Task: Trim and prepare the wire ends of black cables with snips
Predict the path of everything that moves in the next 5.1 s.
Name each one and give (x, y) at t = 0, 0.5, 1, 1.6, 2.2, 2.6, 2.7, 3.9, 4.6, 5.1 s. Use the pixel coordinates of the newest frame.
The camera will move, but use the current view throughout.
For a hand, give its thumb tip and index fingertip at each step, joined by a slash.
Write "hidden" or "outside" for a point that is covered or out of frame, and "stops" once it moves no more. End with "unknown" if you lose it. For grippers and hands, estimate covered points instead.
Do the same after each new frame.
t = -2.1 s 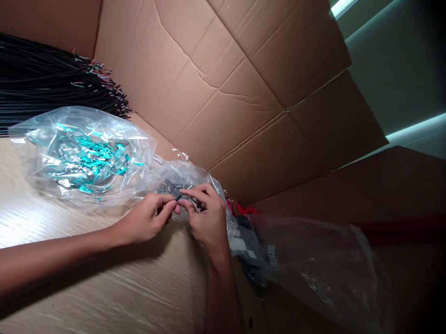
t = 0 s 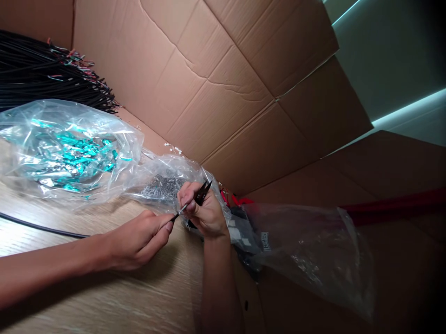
black cable: (73, 235) (74, 232) (76, 230) (56, 239) (46, 238) (43, 240) (39, 238) (13, 229) (114, 232) (120, 223)
black thread snips: (201, 194) (193, 191) (193, 190) (191, 203) (189, 198) (182, 196) (177, 199) (190, 194) (188, 192) (186, 190)
left hand: (172, 225)/(160, 239) (170, 232)/(162, 244) (168, 224)/(160, 237) (167, 195)/(158, 218) stops
right hand: (187, 202)/(188, 204) (184, 206)/(186, 208) (173, 188)/(171, 197) (173, 193)/(169, 188) (168, 186)/(169, 177) (171, 187)/(163, 187) (173, 188)/(166, 189) (185, 191)/(184, 203) (186, 189)/(181, 199) (184, 185)/(180, 193)

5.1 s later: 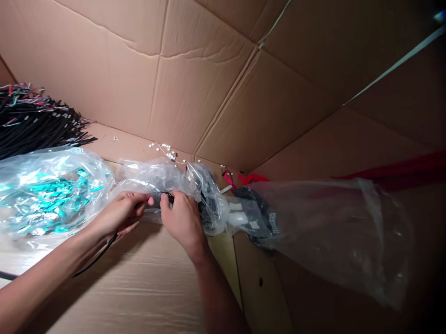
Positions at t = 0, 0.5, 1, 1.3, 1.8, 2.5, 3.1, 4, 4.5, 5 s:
black cable: (98, 258) (95, 262) (98, 263) (102, 264) (102, 266) (101, 270) (102, 271) (108, 269) (20, 292) (160, 197)
black thread snips: (169, 198) (170, 199) (171, 198) (172, 197) (171, 197) (173, 196) (177, 197) (180, 199) (182, 198) (184, 197)
left hand: (153, 194)/(153, 204) (150, 197)/(152, 205) (152, 197)/(153, 205) (156, 195)/(153, 207) (157, 196)/(154, 206) (155, 197)/(154, 203) (150, 197)/(153, 200) (163, 200)/(163, 209) (161, 202)/(159, 213) (160, 202)/(156, 214)
right hand: (164, 195)/(165, 202) (163, 194)/(163, 204) (162, 195)/(161, 203) (163, 194)/(161, 202) (163, 193)/(166, 206) (165, 194)/(162, 200) (168, 194)/(167, 204) (172, 198)/(177, 211) (174, 195)/(180, 209) (176, 194)/(181, 208)

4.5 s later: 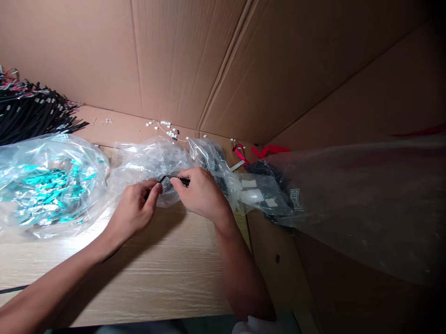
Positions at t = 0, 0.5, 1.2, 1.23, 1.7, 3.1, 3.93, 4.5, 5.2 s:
black cable: (14, 289) (161, 181) (163, 179) (163, 179) (163, 180) (159, 179) (162, 183) (161, 181) (108, 270)
left hand: (161, 186)/(162, 198) (160, 186)/(158, 199) (161, 189)/(156, 202) (161, 189)/(156, 202) (157, 191)/(157, 200) (149, 197)/(152, 195) (142, 201)/(153, 186) (145, 200)/(154, 184) (155, 185)/(157, 198)

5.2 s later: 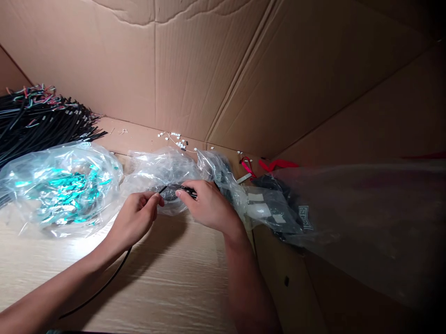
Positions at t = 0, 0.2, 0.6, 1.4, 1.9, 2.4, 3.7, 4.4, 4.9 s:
black cable: (115, 274) (124, 273) (130, 273) (141, 270) (143, 271) (132, 284) (140, 274) (135, 273) (139, 274)
left hand: (163, 193)/(164, 206) (163, 193)/(163, 205) (164, 195)/(162, 207) (170, 192)/(167, 206) (170, 192)/(170, 204) (171, 204)/(173, 211) (167, 195)/(169, 208) (164, 196)/(165, 203) (166, 194)/(168, 206)
right hand: (179, 190)/(189, 202) (176, 190)/(181, 200) (175, 189)/(179, 201) (178, 189)/(176, 198) (178, 187)/(183, 201) (182, 189)/(190, 202) (179, 188)/(181, 198) (180, 189)/(189, 201) (180, 190)/(192, 202)

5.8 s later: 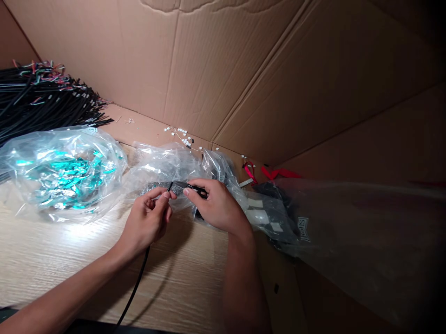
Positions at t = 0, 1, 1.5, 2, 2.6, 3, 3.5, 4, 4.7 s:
black cable: (142, 269) (143, 269) (147, 269) (146, 267) (147, 269) (150, 269) (131, 264) stops
left hand: (177, 188)/(175, 197) (172, 187)/(172, 197) (174, 185)/(176, 194) (172, 187)/(174, 194) (173, 190)/(176, 196) (173, 190)/(176, 197) (167, 194)/(166, 198) stops
right hand: (186, 188)/(184, 192) (182, 187)/(183, 199) (183, 185)/(182, 193) (182, 185)/(180, 188) (181, 186)/(179, 183) (183, 185)/(178, 193) (187, 188)/(183, 192) stops

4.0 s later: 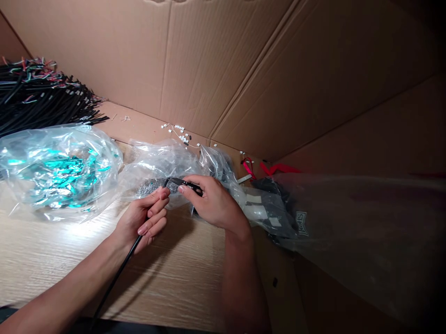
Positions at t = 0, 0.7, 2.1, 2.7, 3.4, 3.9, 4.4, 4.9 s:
black cable: (124, 263) (124, 264) (129, 260) (138, 262) (139, 265) (143, 265) (147, 265) (133, 282)
left hand: (163, 192)/(161, 195) (165, 191)/(164, 196) (171, 193)/(172, 195) (176, 184)/(170, 197) (176, 185)/(170, 200) unknown
right hand: (181, 185)/(178, 192) (183, 184)/(180, 189) (187, 183)/(189, 194) (185, 183)/(180, 187) (183, 184)/(179, 188) (181, 185)/(177, 186) (182, 182)/(180, 192) (185, 184)/(189, 196)

